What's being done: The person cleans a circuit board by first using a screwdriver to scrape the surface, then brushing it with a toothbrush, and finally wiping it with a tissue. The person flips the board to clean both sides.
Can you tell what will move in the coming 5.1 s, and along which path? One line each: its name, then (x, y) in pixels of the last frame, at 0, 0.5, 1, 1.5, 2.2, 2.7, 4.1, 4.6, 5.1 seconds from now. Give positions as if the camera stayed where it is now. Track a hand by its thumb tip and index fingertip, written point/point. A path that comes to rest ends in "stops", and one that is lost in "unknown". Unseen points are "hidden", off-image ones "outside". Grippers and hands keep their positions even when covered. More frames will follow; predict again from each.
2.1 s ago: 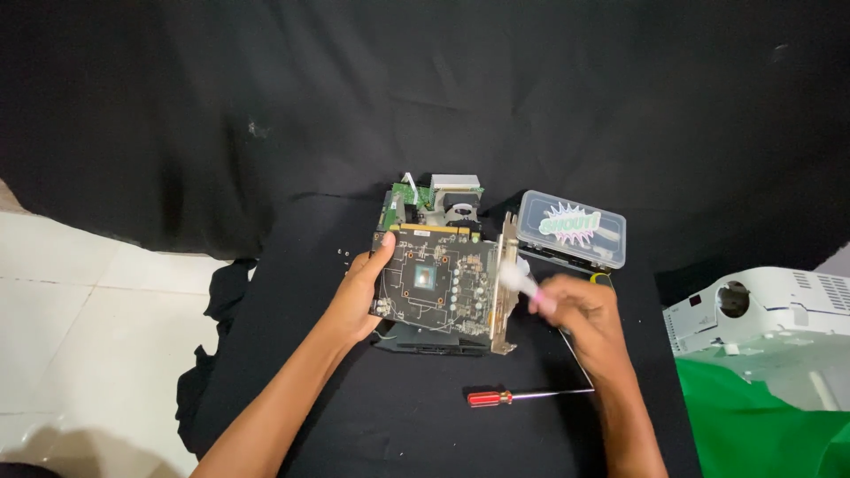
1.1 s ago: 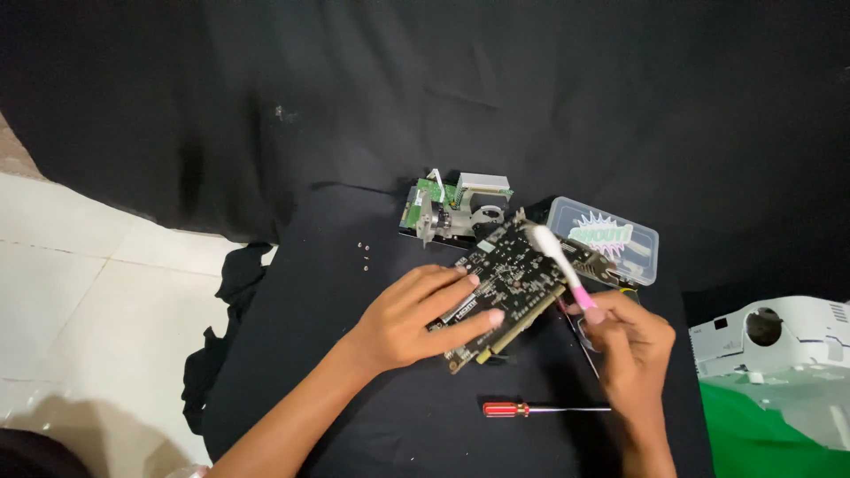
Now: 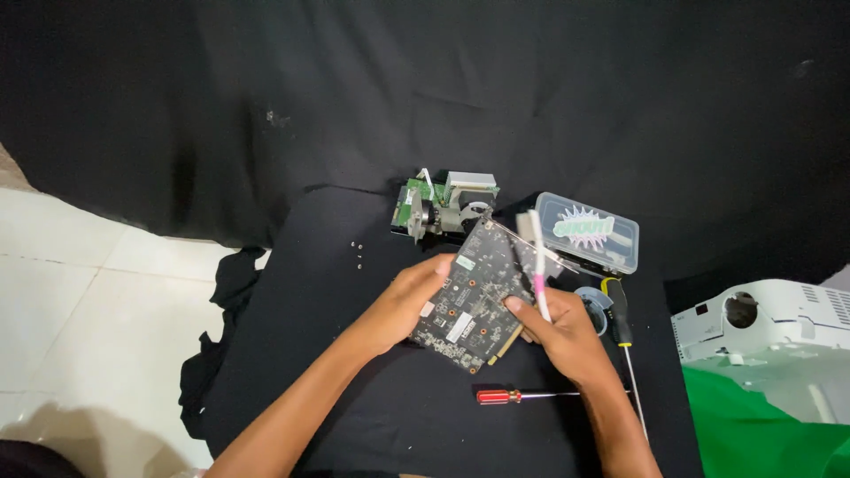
black graphics card circuit board: (481, 295) (468, 267) (453, 253) (443, 243) (451, 245) (447, 252) (460, 266) (468, 271) (462, 267)
pink and white toothbrush: (539, 281) (497, 311) (496, 282) (499, 278) (473, 291) (590, 258) (538, 364) stops
crumpled white tissue: (501, 274) (501, 274) (501, 274) (501, 274) (501, 274) (501, 274) (510, 281) (530, 297) (497, 299)
left hand: (448, 261)/(475, 247) (427, 254)/(425, 234) (410, 243)/(409, 225) (396, 235)/(396, 218) (404, 238)/(407, 220) (413, 250)/(405, 226) (420, 265)/(421, 240) (418, 265)/(428, 243) (422, 256)/(417, 236)
right hand: (510, 303)/(534, 336) (516, 319)/(514, 330) (519, 292)/(519, 305) (520, 287)/(521, 300) (494, 299)/(499, 317) (613, 270)/(605, 288) (500, 274)/(512, 277) (517, 291)/(517, 274) (486, 304)/(478, 296)

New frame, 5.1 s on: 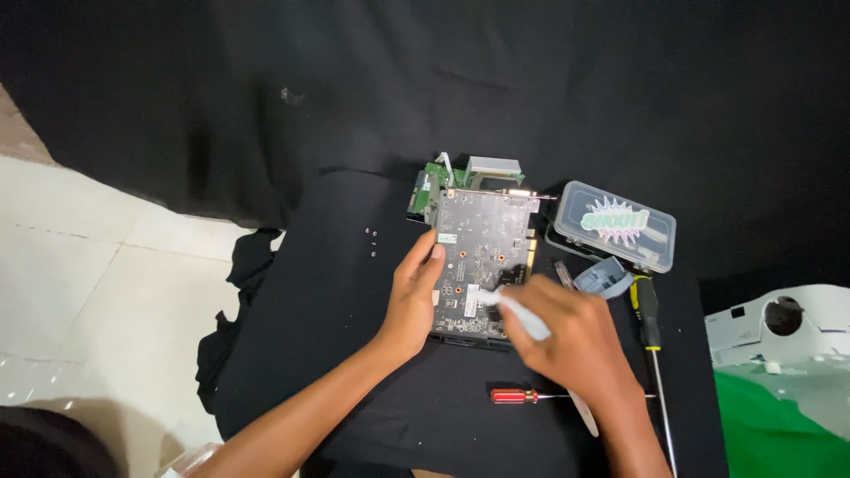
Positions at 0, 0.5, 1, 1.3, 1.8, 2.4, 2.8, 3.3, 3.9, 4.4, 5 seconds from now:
crumpled white tissue: (521, 313) (455, 308) (432, 336) (451, 326) (447, 295) (453, 271) (456, 247) (438, 324) (456, 229) (453, 235) (515, 244)
left hand: (439, 251)/(434, 228) (442, 252)/(438, 226) (444, 252)/(447, 222) (443, 254)/(460, 228) (439, 252)/(445, 222) (429, 249)/(449, 218) (429, 253)/(450, 230) (434, 246)/(458, 220) stops
right hand: (505, 306)/(497, 298) (474, 319)/(462, 314) (454, 341)/(439, 338) (462, 326)/(450, 316) (458, 314)/(449, 303) (461, 288)/(457, 281) (465, 243)/(466, 234) (440, 326)/(438, 330) (472, 224)/(458, 213) (470, 231)/(451, 223) (534, 238)/(519, 230)

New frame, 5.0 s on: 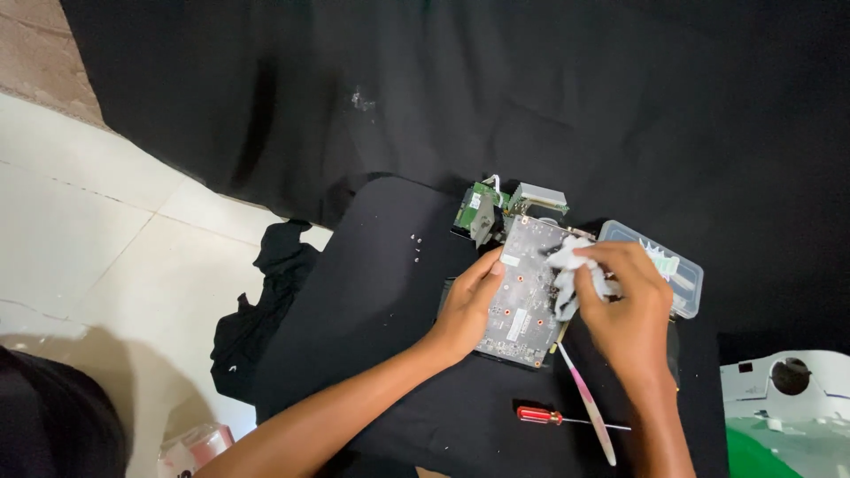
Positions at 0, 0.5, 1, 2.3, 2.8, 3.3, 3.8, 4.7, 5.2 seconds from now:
crumpled white tissue: (572, 270) (616, 269) (613, 277) (552, 298) (537, 313) (525, 314) (510, 335) (619, 300) (620, 282)
left hand: (500, 262)/(519, 241) (497, 264)/(514, 239) (497, 262)/(517, 242) (503, 267)/(515, 242) (500, 268)/(502, 245) (505, 266)/(519, 244) (501, 263)/(506, 239) (494, 263)/(508, 244) (485, 268)/(497, 249)
right hand: (587, 267)/(576, 257) (631, 258)/(629, 240) (628, 265)/(621, 256) (550, 307)/(539, 299) (534, 319)/(520, 309) (530, 312)/(519, 297) (515, 325)/(504, 311) (638, 278)/(639, 269) (641, 275)/(629, 267)

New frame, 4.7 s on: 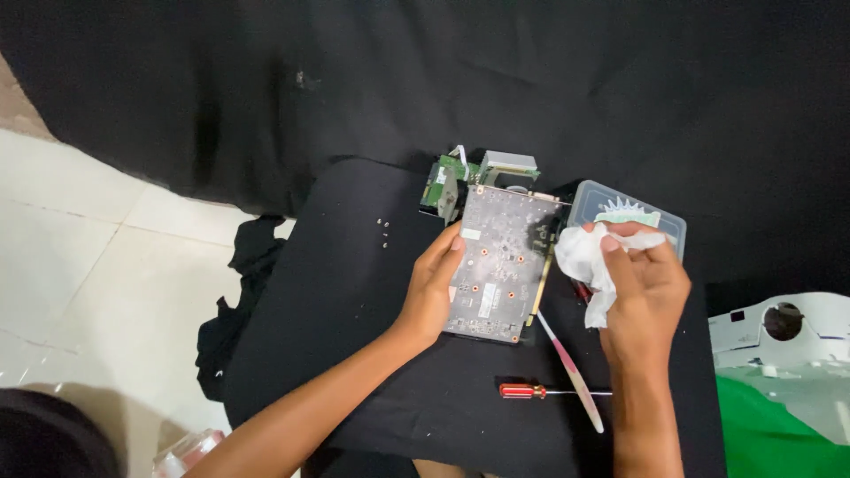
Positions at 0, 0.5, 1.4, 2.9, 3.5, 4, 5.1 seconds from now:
crumpled white tissue: (590, 263) (588, 244) (553, 279) (570, 287) (576, 276) (584, 280) (577, 284)
left hand: (455, 239)/(471, 216) (450, 244)/(463, 223) (450, 245)/(464, 223) (445, 244)/(453, 220) (453, 245)/(466, 220) (455, 246)/(468, 220) (462, 246)/(475, 219)
right hand: (607, 238)/(608, 228) (609, 234)/(596, 227) (556, 267)/(549, 261) (549, 286)/(539, 293) (558, 272)/(550, 284) (565, 275)/(561, 295) (549, 279)/(547, 292)

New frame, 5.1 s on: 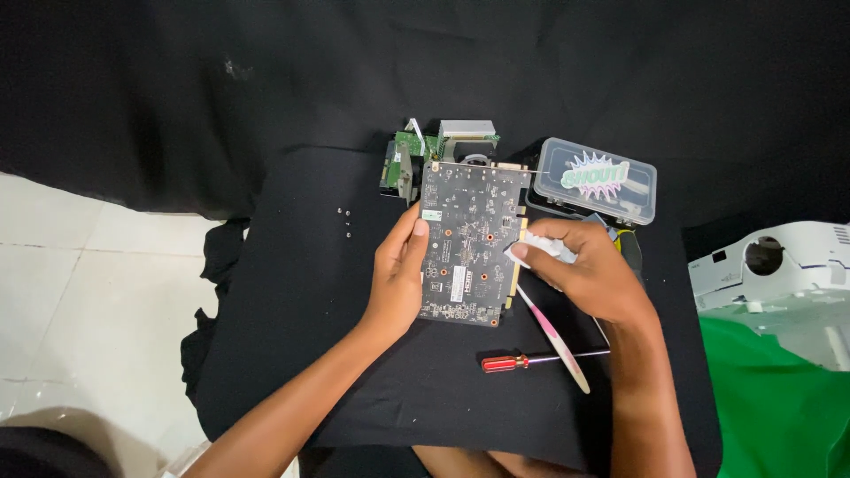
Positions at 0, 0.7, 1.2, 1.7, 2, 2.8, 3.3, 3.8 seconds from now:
crumpled white tissue: (542, 248) (532, 284) (536, 258) (531, 283) (531, 284) (527, 268) (523, 276) (530, 261)
left hand: (419, 225)/(432, 195) (419, 224)/(433, 191) (419, 224)/(433, 190) (420, 226)/(432, 192) (421, 226)/(433, 193) (418, 224)/(430, 191) (405, 228)/(414, 198) (408, 224)/(406, 198)
right hand: (514, 247)/(513, 261) (506, 293)/(484, 289) (510, 258)/(506, 265) (504, 292)/(481, 290) (504, 292)/(478, 286) (503, 276)/(481, 267) (497, 283)/(478, 280) (496, 264)/(492, 247)

